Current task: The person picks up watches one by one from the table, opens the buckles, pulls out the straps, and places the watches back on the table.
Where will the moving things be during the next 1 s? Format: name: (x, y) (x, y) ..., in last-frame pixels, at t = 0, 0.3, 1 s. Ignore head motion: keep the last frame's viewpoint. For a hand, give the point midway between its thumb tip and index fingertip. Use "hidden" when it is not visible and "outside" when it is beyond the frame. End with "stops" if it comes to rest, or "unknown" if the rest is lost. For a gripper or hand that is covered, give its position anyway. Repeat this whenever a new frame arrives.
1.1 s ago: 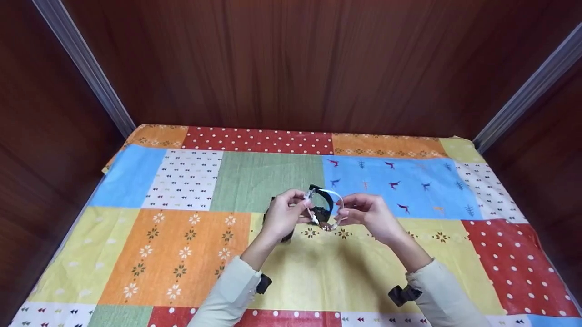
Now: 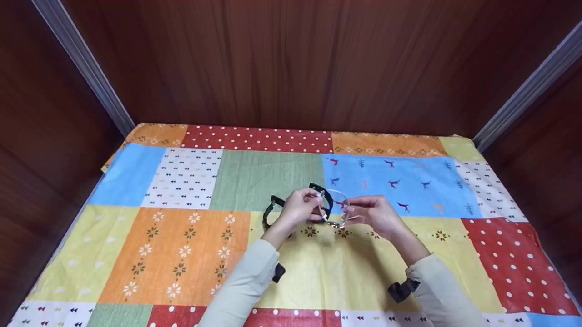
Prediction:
white-strapped watch: (334, 211) (342, 208) (355, 214)
left hand: (326, 195) (334, 196) (349, 202)
right hand: (349, 204) (356, 202) (369, 208)

